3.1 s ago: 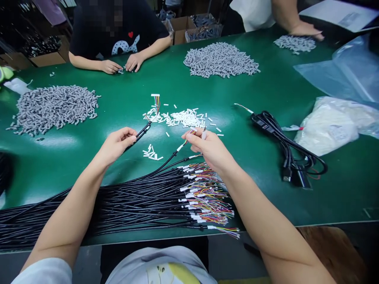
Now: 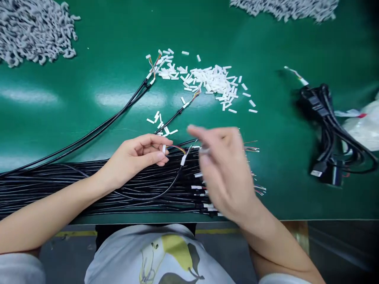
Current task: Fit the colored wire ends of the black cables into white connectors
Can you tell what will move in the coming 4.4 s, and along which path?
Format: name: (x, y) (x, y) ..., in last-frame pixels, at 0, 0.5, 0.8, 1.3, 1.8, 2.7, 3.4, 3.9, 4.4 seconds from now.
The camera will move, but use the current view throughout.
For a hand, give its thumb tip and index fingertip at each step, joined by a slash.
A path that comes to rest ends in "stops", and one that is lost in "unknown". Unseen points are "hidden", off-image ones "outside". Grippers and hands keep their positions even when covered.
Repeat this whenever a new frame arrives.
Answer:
black cable with colored wires and white connector: (179, 170) (171, 181) stops
small flat white metal tool: (204, 151) (178, 165) (174, 164) (170, 163) (170, 164) hidden hidden (170, 162) (170, 162)
left hand: (167, 154)/(171, 144) (167, 157)/(167, 147) (168, 157)/(166, 148) (166, 156)/(167, 149) (165, 159)/(166, 150) stops
right hand: (200, 153)/(184, 131) (173, 165)/(162, 157) (174, 164)/(162, 158) (174, 164)/(164, 158) (173, 164)/(165, 158) (172, 165)/(164, 158) (174, 166)/(163, 158) (171, 167)/(162, 160) (170, 163)/(169, 162)

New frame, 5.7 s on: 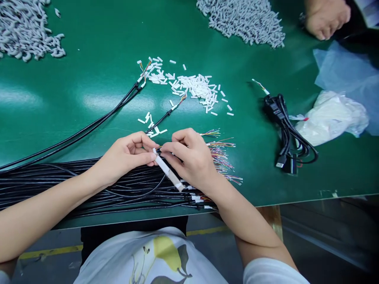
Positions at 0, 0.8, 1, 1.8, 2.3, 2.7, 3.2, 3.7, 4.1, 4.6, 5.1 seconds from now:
black cable with colored wires and white connector: (164, 177) (163, 181) (163, 183) (162, 183) (159, 187) (158, 177) (160, 172) (161, 172) (159, 174) (159, 173) (165, 172)
small flat white metal tool: (169, 174) (169, 177) (167, 179) (166, 177) (163, 177) (162, 159) (155, 147) (158, 153) (156, 150) (156, 149) (171, 165)
left hand: (160, 156)/(156, 149) (160, 160)/(156, 152) (160, 163)/(156, 154) (161, 160)/(158, 152) (163, 163)/(157, 153) (160, 150)/(151, 140) (157, 145)/(154, 137) (154, 148)/(151, 139) (154, 146)/(150, 140) (155, 148)/(152, 139) (159, 153)/(156, 144)
right hand: (165, 148)/(163, 152) (164, 148)/(164, 154) (165, 149)/(163, 156) (165, 150)/(163, 155) (164, 150)/(163, 156) (158, 158)/(157, 148) (164, 159)/(154, 148) (166, 161)/(156, 150) (164, 161)/(156, 150) (164, 159)/(156, 149) (171, 149)/(166, 151)

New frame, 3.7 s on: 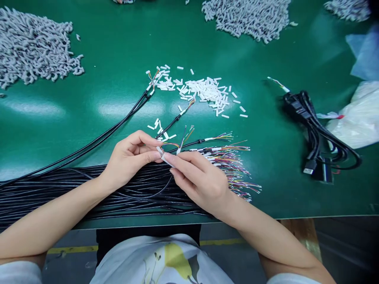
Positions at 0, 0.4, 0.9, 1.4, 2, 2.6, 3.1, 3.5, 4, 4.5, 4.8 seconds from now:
black cable with colored wires and white connector: (170, 179) (168, 181) (168, 180) (174, 179) (172, 188) (172, 190) (170, 191) (169, 194) (170, 195) (168, 197) (172, 189)
small flat white metal tool: (167, 159) (165, 157) (165, 155) (180, 172) (176, 180) (178, 184) (175, 186) (172, 187) (173, 185) (173, 191) (177, 183)
left hand: (162, 154)/(159, 146) (163, 153)/(159, 147) (164, 154)/(160, 146) (168, 160)/(164, 151) (165, 161)/(163, 157) (170, 168)/(166, 157) (170, 169)/(168, 158) (171, 167)/(168, 158) (172, 169)/(169, 162) (172, 170)/(169, 162) (171, 165)/(167, 157)
right hand: (175, 167)/(165, 157) (172, 167)/(165, 157) (173, 165)/(164, 156) (179, 155)/(175, 157) (171, 157)/(170, 156) (174, 158)/(166, 159) (174, 158)/(171, 162) (175, 159)/(172, 163) (175, 159)/(174, 165) (176, 160)/(174, 167) (175, 161)/(173, 163)

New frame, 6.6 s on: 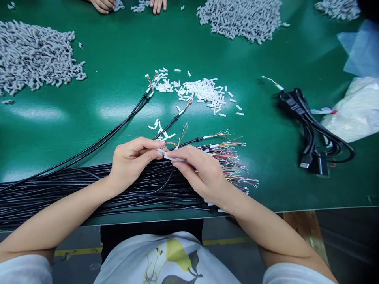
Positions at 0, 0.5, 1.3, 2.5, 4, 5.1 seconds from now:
black cable with colored wires and white connector: (171, 174) (171, 174) (174, 169) (175, 182) (181, 175) (177, 179)
small flat white metal tool: (174, 159) (173, 158) (176, 160) (186, 182) (266, 142) (264, 143)
left hand: (164, 151)/(163, 146) (163, 153)/(162, 147) (168, 155)/(165, 146) (173, 169)/(167, 159) (167, 158)/(167, 152) (167, 162)/(166, 160)
right hand: (174, 163)/(164, 158) (174, 164)/(165, 159) (183, 153)/(175, 151) (180, 154)/(179, 161) (255, 132)/(256, 123) (173, 156)/(165, 159)

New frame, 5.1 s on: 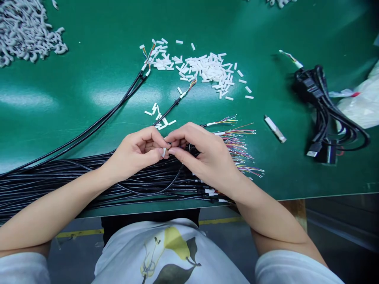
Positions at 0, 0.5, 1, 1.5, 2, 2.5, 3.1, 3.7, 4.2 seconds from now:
black cable with colored wires and white connector: (179, 171) (178, 171) (179, 169) (181, 171) (179, 161) (177, 159) (176, 162) (174, 157) (174, 155)
left hand: (166, 152)/(166, 149) (164, 153)/(165, 148) (165, 150)/(163, 149) (166, 152)/(164, 149) (163, 137)/(162, 134) (160, 133)/(157, 133) (163, 138)/(154, 136) (161, 136)/(153, 136) (157, 132)/(152, 131)
right hand: (174, 146)/(165, 149) (172, 145)/(166, 147) (171, 146)/(165, 148) (170, 147)/(166, 149) (183, 139)/(189, 113) (179, 134)/(181, 135) (178, 129)/(179, 136) (181, 130)/(184, 127) (182, 124)/(184, 125)

